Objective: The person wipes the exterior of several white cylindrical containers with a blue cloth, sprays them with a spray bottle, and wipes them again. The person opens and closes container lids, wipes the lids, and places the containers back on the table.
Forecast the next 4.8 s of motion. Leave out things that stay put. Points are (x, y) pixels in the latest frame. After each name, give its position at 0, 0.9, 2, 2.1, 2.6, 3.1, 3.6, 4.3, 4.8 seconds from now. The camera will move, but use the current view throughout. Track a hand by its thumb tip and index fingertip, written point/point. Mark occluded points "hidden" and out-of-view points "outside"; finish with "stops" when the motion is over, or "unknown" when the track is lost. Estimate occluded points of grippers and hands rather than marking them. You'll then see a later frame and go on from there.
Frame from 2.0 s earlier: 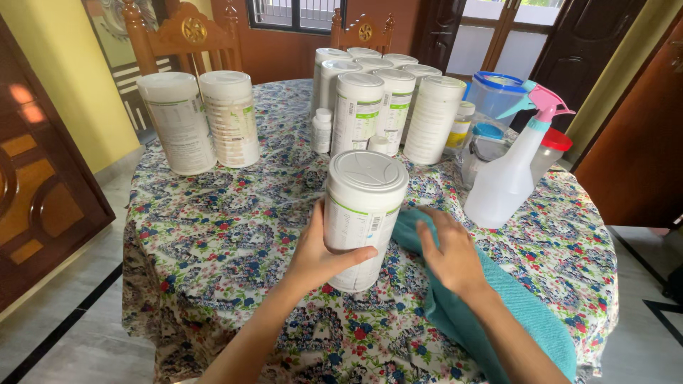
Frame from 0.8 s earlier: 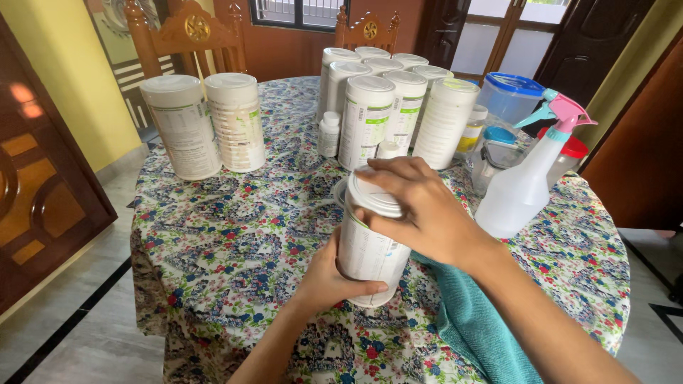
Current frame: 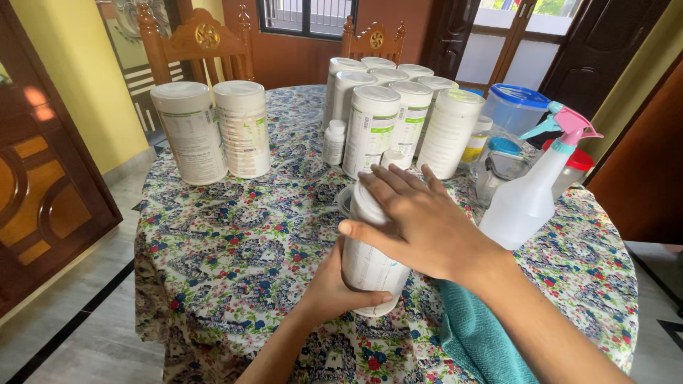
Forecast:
white round canister lid: (384, 196) (388, 192) (435, 224) (433, 229) (421, 228) stops
spray bottle with pink trigger head: (529, 192) (529, 192) (529, 192) (529, 192) (529, 192) (529, 192) (529, 192) (579, 199) (605, 275)
left hand: (387, 299)/(364, 228) (389, 296)/(365, 231) (388, 296)/(363, 228) (390, 297)/(360, 228) (382, 204)/(351, 161) (578, 170)/(554, 143) (542, 135)/(522, 112) (613, 109)/(607, 99) (618, 154)/(606, 142)
right hand: (348, 227)/(366, 176) (360, 208)/(385, 164) (453, 214)/(449, 210) (451, 222)/(449, 216) (512, 183)/(510, 176) (589, 162)/(598, 157) (567, 160)/(567, 154) (603, 143)/(592, 134) (581, 200)/(568, 175)

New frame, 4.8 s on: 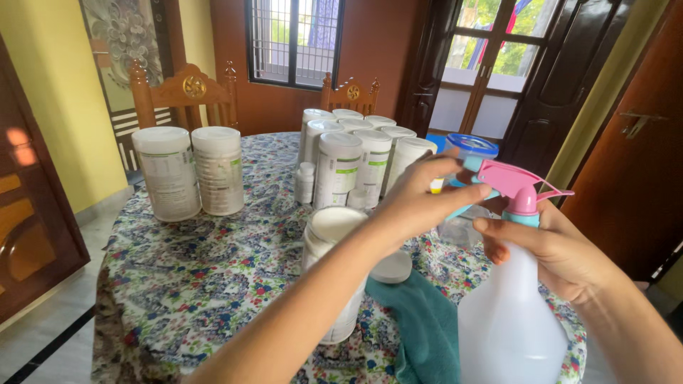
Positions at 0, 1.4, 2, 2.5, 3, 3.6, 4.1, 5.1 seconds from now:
white canister with green-banded label: (334, 273) (314, 265) (321, 265) (324, 264) (305, 265) (318, 269) (320, 268) (317, 262)
spray bottle with pink trigger head: (513, 293) (469, 371) (465, 365) (457, 365) (453, 361) (456, 365) (460, 367) (475, 311)
left hand: (490, 189)/(489, 180) (314, 246)/(325, 226) (308, 240)/(324, 224) (302, 236)/(316, 224) (295, 242)/(304, 218) (322, 247)/(329, 235) (301, 236)/(310, 226) (450, 362)/(431, 261)
right hand: (483, 228)/(476, 208) (375, 291)/(392, 301) (362, 290)/(376, 281) (356, 289)/(373, 292) (357, 293)/(369, 283) (351, 290)/(369, 286) (352, 288)/(372, 289) (422, 223)/(417, 201)

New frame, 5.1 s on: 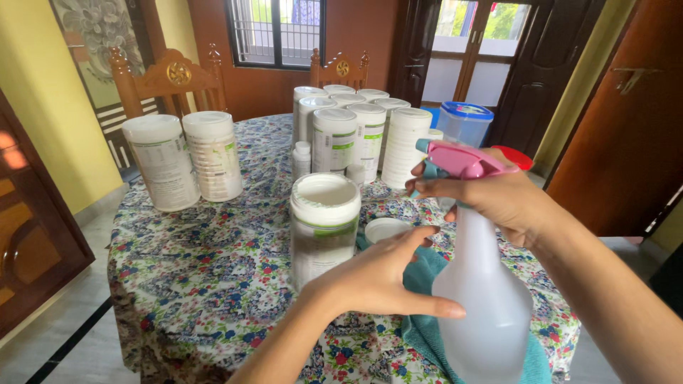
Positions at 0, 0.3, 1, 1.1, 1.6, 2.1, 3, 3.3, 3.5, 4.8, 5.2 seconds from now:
white canister with green-banded label: (324, 237) (324, 237) (324, 237) (324, 237) (324, 237) (324, 237) (324, 237) (324, 237) (324, 237) (327, 252) (326, 252)
white round canister lid: (388, 231) (388, 231) (388, 231) (388, 231) (388, 231) (393, 237) (370, 228) stops
spray bottle with pink trigger head: (478, 272) (481, 220) (490, 185) (488, 186) (482, 193) (479, 198) stops
teal blue cloth: (429, 325) (429, 325) (429, 325) (429, 325) (429, 325) (429, 325) (487, 317) (476, 332) (470, 339) (386, 296) (382, 293)
left hand: (456, 319)/(433, 228) (491, 296)/(460, 219) (495, 229)/(467, 177) (493, 228)/(467, 179) (479, 225)/(464, 189) (403, 250)/(394, 231) (406, 269)/(413, 252) (374, 309)/(375, 285) (326, 280)/(282, 244) (313, 257)/(323, 248) (313, 256)/(319, 247)
right hand: (423, 190)/(418, 168) (459, 147)/(463, 131) (473, 199)/(485, 184) (471, 199)/(487, 185) (476, 203)/(491, 192) (438, 230)/(438, 224) (404, 287)/(407, 274) (390, 281)/(398, 268) (403, 264)/(413, 262) (335, 258)/(327, 228) (333, 274)/(331, 237)

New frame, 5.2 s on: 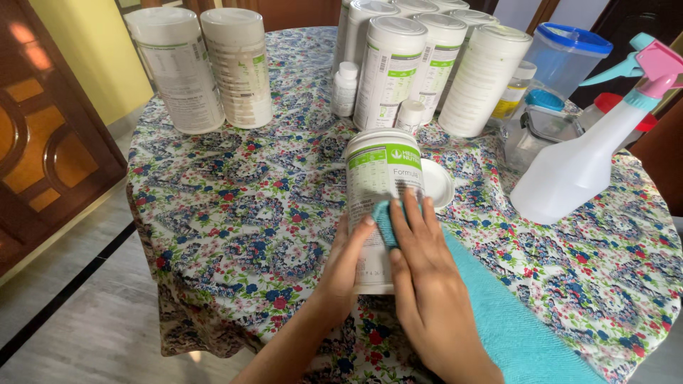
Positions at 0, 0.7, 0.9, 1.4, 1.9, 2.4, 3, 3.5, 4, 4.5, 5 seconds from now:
teal blue cloth: (504, 318) (501, 318) (494, 300) (491, 314) (494, 317) (492, 312) (494, 289) (486, 291) (495, 315) (495, 300) (490, 294)
left hand: (368, 219)/(371, 203) (373, 214)/(360, 206) (363, 214)/(385, 208) (358, 223)/(370, 212) (352, 217)/(371, 213) (353, 215)/(374, 211) (356, 215)/(376, 204) (351, 216)/(377, 203) (352, 216)/(369, 206) (355, 217)/(369, 208) (350, 217)/(375, 202)
right hand: (399, 252)/(400, 201) (416, 230)/(426, 183) (385, 229)/(383, 181) (390, 237)/(403, 187) (410, 227)/(421, 184) (405, 206)/(415, 164) (383, 198)/(391, 152) (368, 226)/(376, 175) (401, 215)/(416, 171) (392, 179)/(404, 138) (366, 212)/(373, 167)

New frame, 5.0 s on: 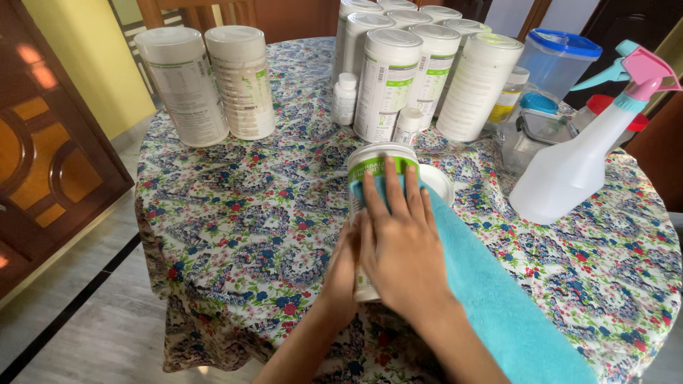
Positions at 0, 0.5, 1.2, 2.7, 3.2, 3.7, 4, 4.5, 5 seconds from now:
teal blue cloth: (491, 293) (500, 310) (481, 305) (497, 314) (494, 313) (507, 325) (499, 313) (502, 321) (497, 305)
left hand: (353, 222)/(376, 207) (354, 220)/(377, 208) (349, 223)/(373, 213) (351, 219)/(387, 218) (346, 217)/(380, 210) (348, 215)/(377, 211) (348, 213)/(375, 209) (347, 216)/(380, 210) (350, 218)/(382, 211)
right hand: (368, 217)/(373, 174) (385, 240)/(394, 190) (365, 247)/(373, 199) (382, 239)/(396, 188) (386, 233)/(398, 188) (426, 227)/(429, 214) (386, 250)/(401, 201) (388, 235)/(433, 191) (368, 213)/(404, 162)

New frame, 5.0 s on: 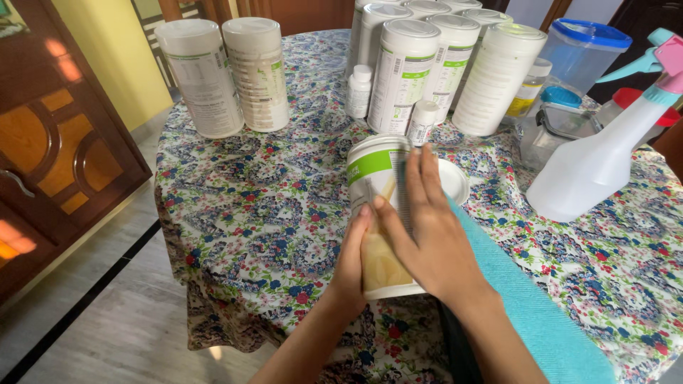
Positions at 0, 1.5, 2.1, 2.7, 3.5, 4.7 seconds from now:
teal blue cloth: (510, 299) (515, 304) (508, 315) (506, 309) (504, 313) (512, 304)
left hand: (362, 209)/(394, 203) (362, 212)/(385, 199) (358, 211)/(392, 209) (364, 212)/(392, 203) (363, 215)/(383, 208) (360, 219)/(379, 219)
right hand: (382, 204)/(419, 153) (388, 190)/(425, 144) (409, 217)/(443, 182) (391, 195)/(431, 153) (397, 214)/(435, 171) (398, 193)/(436, 157)

